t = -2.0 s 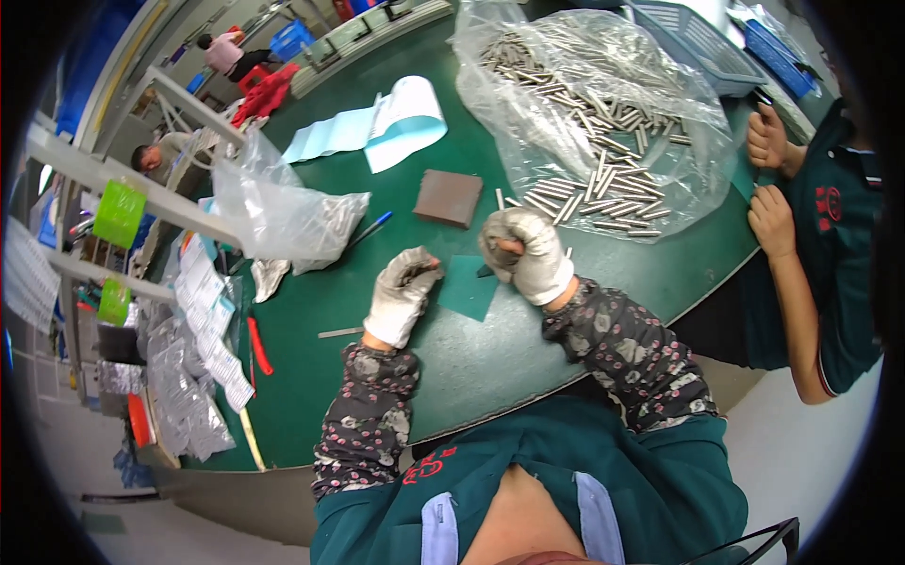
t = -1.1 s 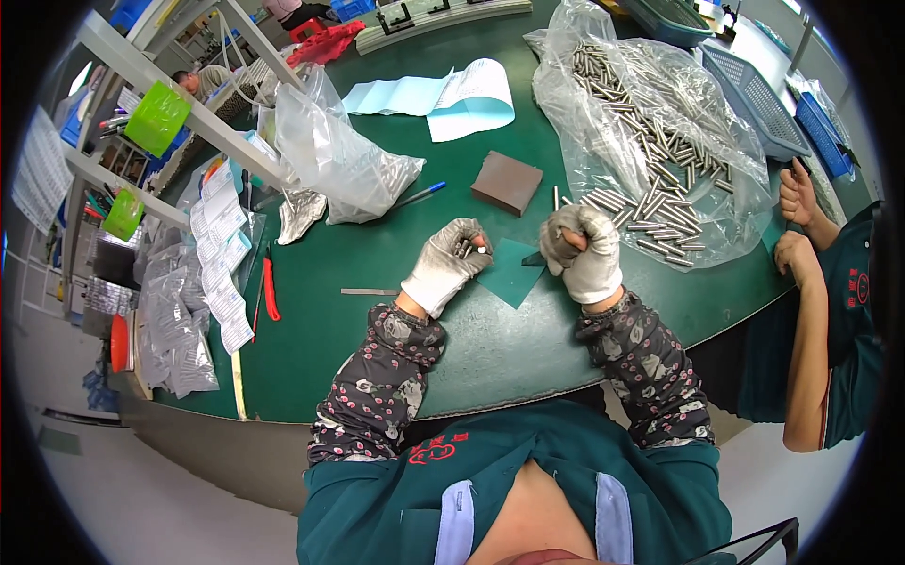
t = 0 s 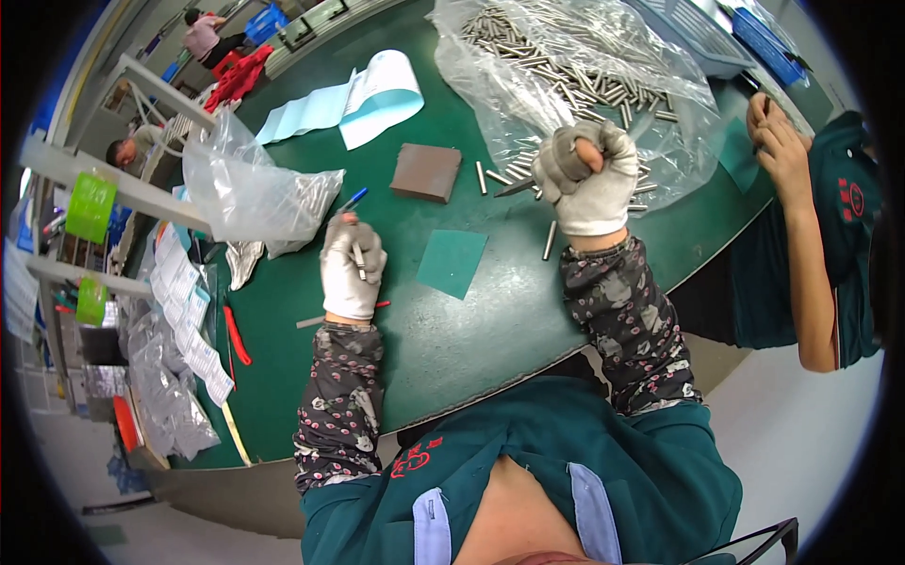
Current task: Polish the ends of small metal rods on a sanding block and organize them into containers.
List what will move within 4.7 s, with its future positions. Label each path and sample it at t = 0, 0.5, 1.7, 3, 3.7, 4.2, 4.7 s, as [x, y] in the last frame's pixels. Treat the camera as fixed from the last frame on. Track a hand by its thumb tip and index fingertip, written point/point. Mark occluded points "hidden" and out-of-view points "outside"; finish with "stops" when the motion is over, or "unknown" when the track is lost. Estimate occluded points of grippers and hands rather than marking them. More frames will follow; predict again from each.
flat steel scraper blade: [520, 185] [555, 163] [469, 246] hidden [467, 241] stops
small metal rod: [549, 240] [549, 240] [446, 256] hidden [446, 249] stops
left hand: [346, 223]/[357, 219] [514, 246]/[524, 225] [441, 262]/[438, 250] stops
right hand: [608, 122]/[597, 170] [643, 112]/[629, 153] [500, 195]/[494, 231] [452, 227]/[435, 232] [506, 190]/[485, 218] stops

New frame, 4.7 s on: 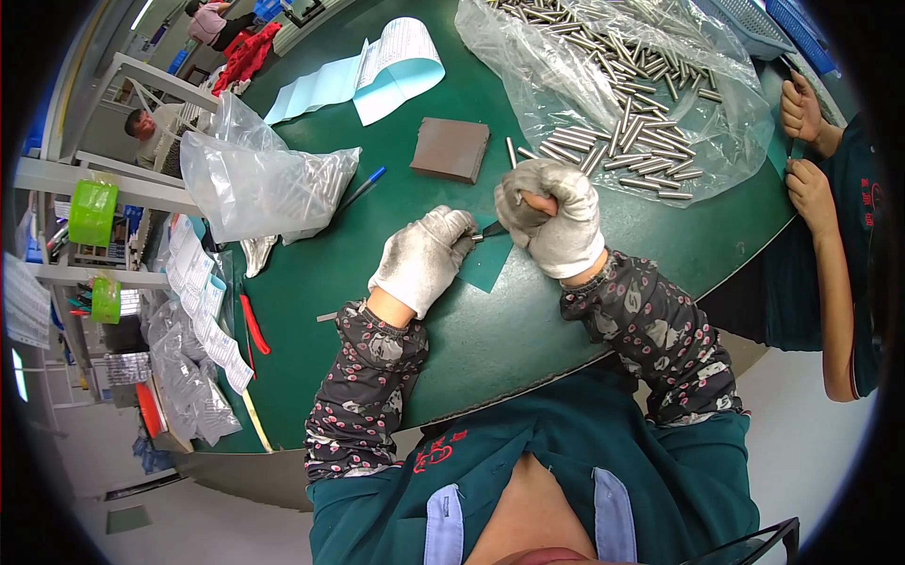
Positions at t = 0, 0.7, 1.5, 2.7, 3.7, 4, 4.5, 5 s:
small metal rod: [475, 237] [473, 237] [444, 237] [477, 237] stops
left hand: [466, 243]/[467, 228] [464, 244]/[464, 226] [449, 241]/[443, 234] [471, 235]/[470, 224] stops
right hand: [547, 178]/[519, 203] [550, 163]/[530, 197] [536, 166]/[532, 209] [549, 167]/[533, 204] [501, 199]/[484, 213] [548, 168]/[548, 211] [553, 169]/[537, 209] [555, 177]/[534, 214]

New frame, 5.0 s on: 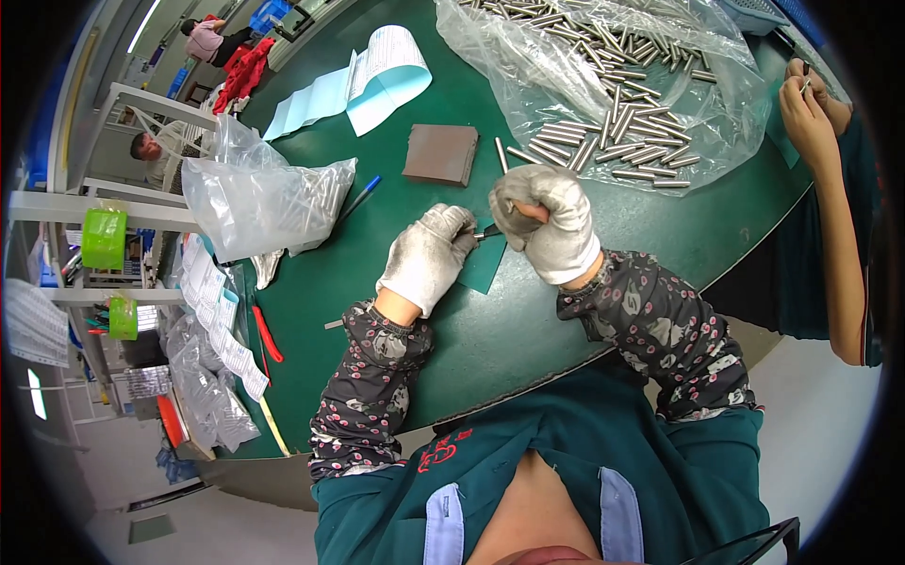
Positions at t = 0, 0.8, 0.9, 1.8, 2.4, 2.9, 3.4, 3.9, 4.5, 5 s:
flat steel scraper blade: [496, 229] [501, 229] [501, 230] [495, 230] [491, 227] [491, 228] [437, 265] [392, 296] stops
brown sanding block: [440, 154] [440, 154] [440, 154] [440, 154] [440, 154] [440, 154] [440, 154] [427, 154] [411, 250] [408, 249]
small metal rod: [475, 236] [474, 234] [474, 234] [475, 236] [476, 237] [478, 238] [477, 234] [403, 235] [399, 248] hidden
right hand: [541, 175]/[524, 214] [541, 160]/[531, 203] [539, 163]/[528, 204] [540, 166]/[525, 206] [542, 158]/[527, 200] [546, 168]/[522, 201] [519, 179]/[513, 199] [419, 213]/[422, 176] [422, 279]/[393, 233] [421, 277]/[396, 229]

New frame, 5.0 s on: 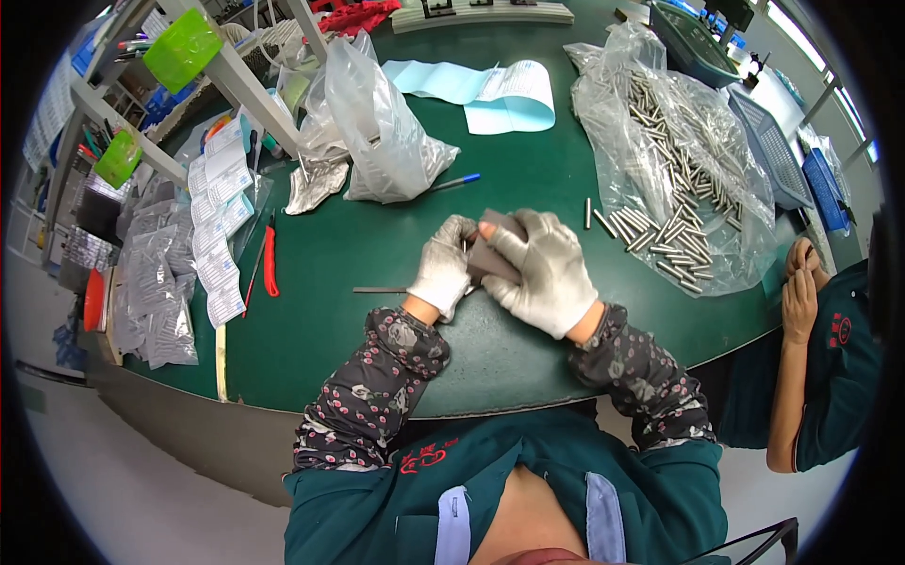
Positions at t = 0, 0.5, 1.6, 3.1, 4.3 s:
brown sanding block: [498, 247] [495, 240] [546, 208] stops
small metal rod: hidden hidden [484, 225] [591, 266] [561, 290]
red-handled flat file: [402, 290] [402, 290] [402, 290] [559, 302] [562, 303]
left hand: [484, 251]/[478, 241] [484, 251]/[474, 244] [486, 234]/[472, 227] [544, 309]/[552, 305] [544, 345]/[564, 324]
right hand: [496, 276]/[493, 226] [494, 271]/[491, 221] [496, 251]/[484, 233] [597, 258]/[598, 252] [562, 292]/[572, 291]

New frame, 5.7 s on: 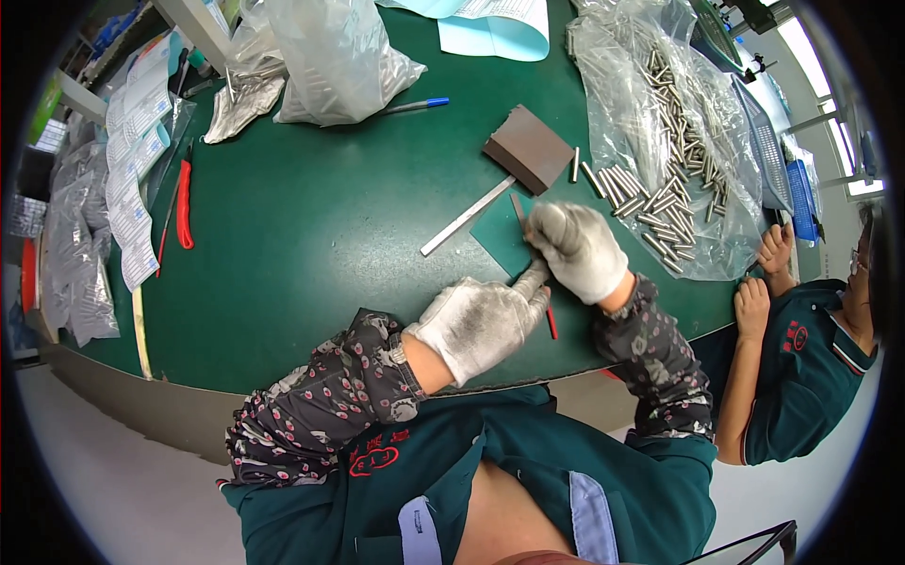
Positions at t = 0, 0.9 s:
right hand: [531, 237]/[534, 232] [529, 210]/[541, 211]

